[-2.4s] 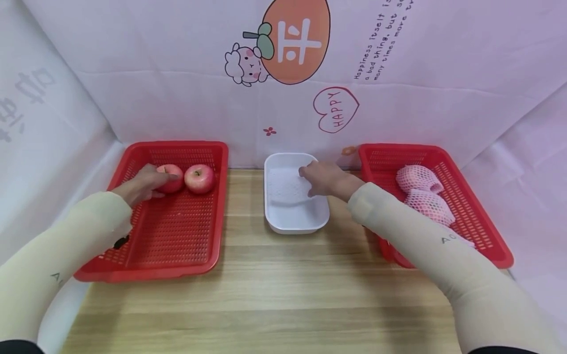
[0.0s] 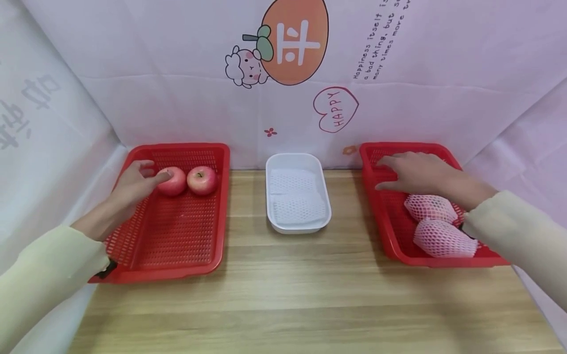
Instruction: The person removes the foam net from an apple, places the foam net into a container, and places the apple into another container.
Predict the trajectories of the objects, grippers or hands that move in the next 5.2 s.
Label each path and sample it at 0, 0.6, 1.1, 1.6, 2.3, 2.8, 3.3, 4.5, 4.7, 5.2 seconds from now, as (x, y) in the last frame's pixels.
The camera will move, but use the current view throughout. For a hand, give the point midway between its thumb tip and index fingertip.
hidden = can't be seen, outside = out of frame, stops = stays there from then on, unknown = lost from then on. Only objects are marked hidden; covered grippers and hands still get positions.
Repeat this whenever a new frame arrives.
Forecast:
red apple: (439, 238) (439, 238) (439, 238) (439, 238) (434, 237) (431, 231) (422, 208) (339, 229) (328, 239) (302, 257)
white foam net: (445, 239) (445, 239) (445, 239) (445, 239) (432, 238) (429, 232) (421, 208) (336, 230) (325, 240) (299, 258)
left hand: (165, 166) (175, 167) (195, 173) (212, 183) (234, 203) (239, 211) (253, 221) (287, 262) (287, 262) (281, 256)
right hand: (385, 180) (428, 204) (435, 223) (434, 229) (430, 238) (430, 233) (421, 212) (338, 237) (325, 246) (302, 266)

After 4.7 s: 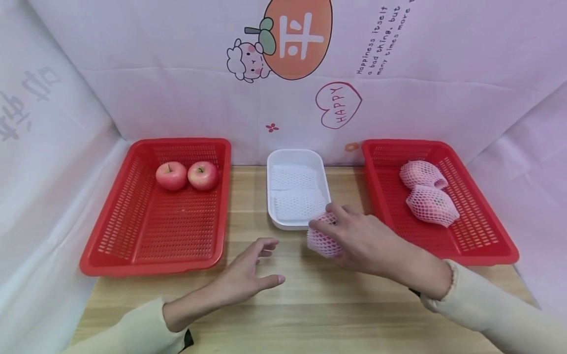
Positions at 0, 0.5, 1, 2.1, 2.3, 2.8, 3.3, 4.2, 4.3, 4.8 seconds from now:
red apple: (329, 236) (303, 254) (299, 263) (305, 263) (304, 263) (304, 264) (305, 263) (301, 264) (300, 263) (294, 263)
white foam net: (326, 237) (300, 255) (297, 264) (305, 264) (306, 263) (308, 264) (309, 263) (309, 267) (309, 267) (304, 266)
left hand: (287, 259) (281, 252) (280, 256) (281, 258) (283, 260) (287, 260) (294, 258) (305, 263) (303, 262) (299, 261)
right hand: (326, 244) (302, 263) (299, 268) (312, 260) (315, 260) (318, 263) stops

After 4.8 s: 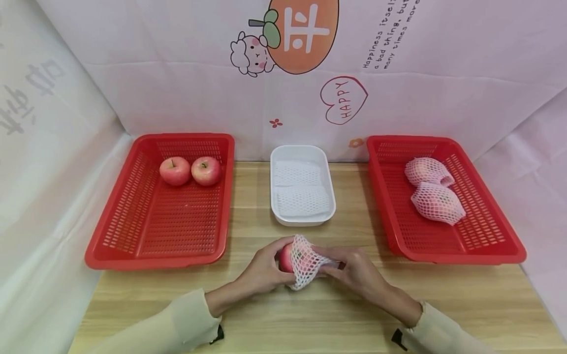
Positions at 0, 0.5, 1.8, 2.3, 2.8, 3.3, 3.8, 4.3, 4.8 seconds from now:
red apple: (297, 260) (293, 258) (269, 276) (237, 256) (195, 204) (164, 192) (162, 199) (167, 201) (168, 199)
white foam net: (307, 263) (307, 259) (329, 225) (331, 194) (316, 164) (300, 162) (298, 165) (297, 170) (301, 171)
left hand: (302, 258) (300, 257) (281, 273) (247, 252) (202, 198) (169, 182) (170, 195) (177, 200) (168, 195)
right hand: (321, 261) (326, 259) (351, 222) (350, 186) (334, 159) (319, 151) (312, 158) stops

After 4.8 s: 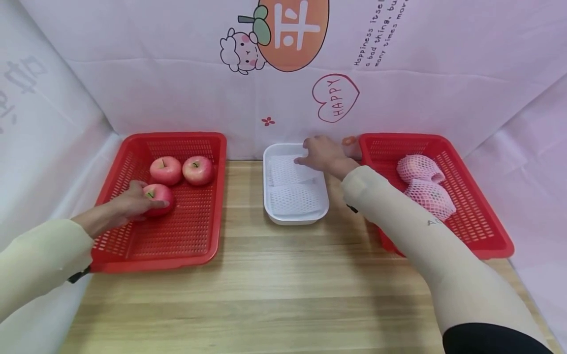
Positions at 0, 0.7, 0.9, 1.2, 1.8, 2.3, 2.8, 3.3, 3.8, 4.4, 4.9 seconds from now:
red-yellow apple: (430, 199) (430, 199) (430, 199) (430, 199) (430, 199) (430, 199) (430, 199) (424, 198) (422, 197) (413, 183) (389, 183)
white foam net: (431, 200) (431, 200) (431, 200) (431, 200) (431, 200) (431, 200) (431, 200) (423, 199) (421, 198) (411, 184) (385, 184)
left hand: (159, 195) (153, 187) (151, 186) (157, 186) (177, 185) (198, 193) (213, 201) (220, 205) (219, 204) (226, 209) (239, 216)
right hand: (306, 156) (319, 155) (328, 153) (346, 148) (391, 168) (425, 181) (432, 193) (428, 198) (428, 198) (417, 185) (396, 186)

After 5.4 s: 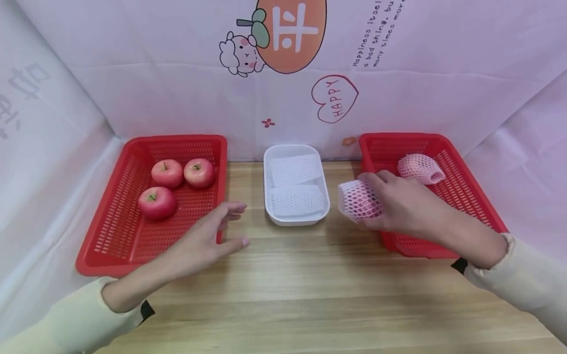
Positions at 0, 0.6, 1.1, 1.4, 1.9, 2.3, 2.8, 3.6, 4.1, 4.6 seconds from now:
red-yellow apple: (362, 201) (330, 231) (307, 249) (298, 253) (297, 256) (299, 255) (304, 254) (304, 255) (302, 255) (294, 256)
white foam net: (360, 201) (327, 231) (304, 249) (296, 253) (294, 256) (296, 255) (304, 254) (303, 254) stops
left hand: (253, 223) (268, 236) (279, 250) (280, 253) (279, 251) (279, 254) (284, 255) (294, 253) (303, 256) (299, 257)
right hand: (366, 203) (336, 231) (310, 248) (302, 253) (300, 257) (304, 254) (320, 253) (316, 252) (313, 253) (309, 255)

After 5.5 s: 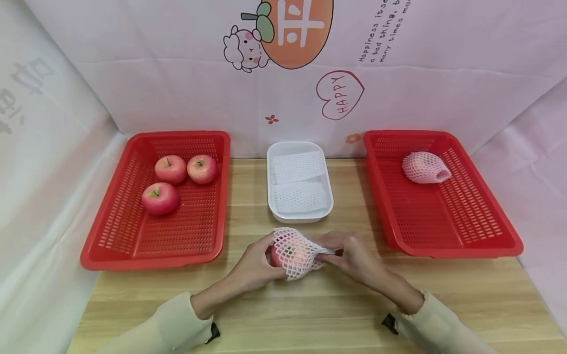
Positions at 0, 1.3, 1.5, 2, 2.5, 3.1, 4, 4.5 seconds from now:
red-yellow apple: (290, 254) (273, 260) (272, 262) (251, 256) (201, 220) (187, 200) (203, 198) (203, 202)
white foam net: (299, 253) (319, 228) (320, 211) (310, 199) (301, 197) (297, 200) stops
left hand: (294, 254) (286, 256) (286, 258) (264, 252) (214, 211) (196, 191) (212, 191) (212, 196)
right hand: (318, 251) (342, 225) (341, 211) (333, 195) (323, 193) (318, 194) stops

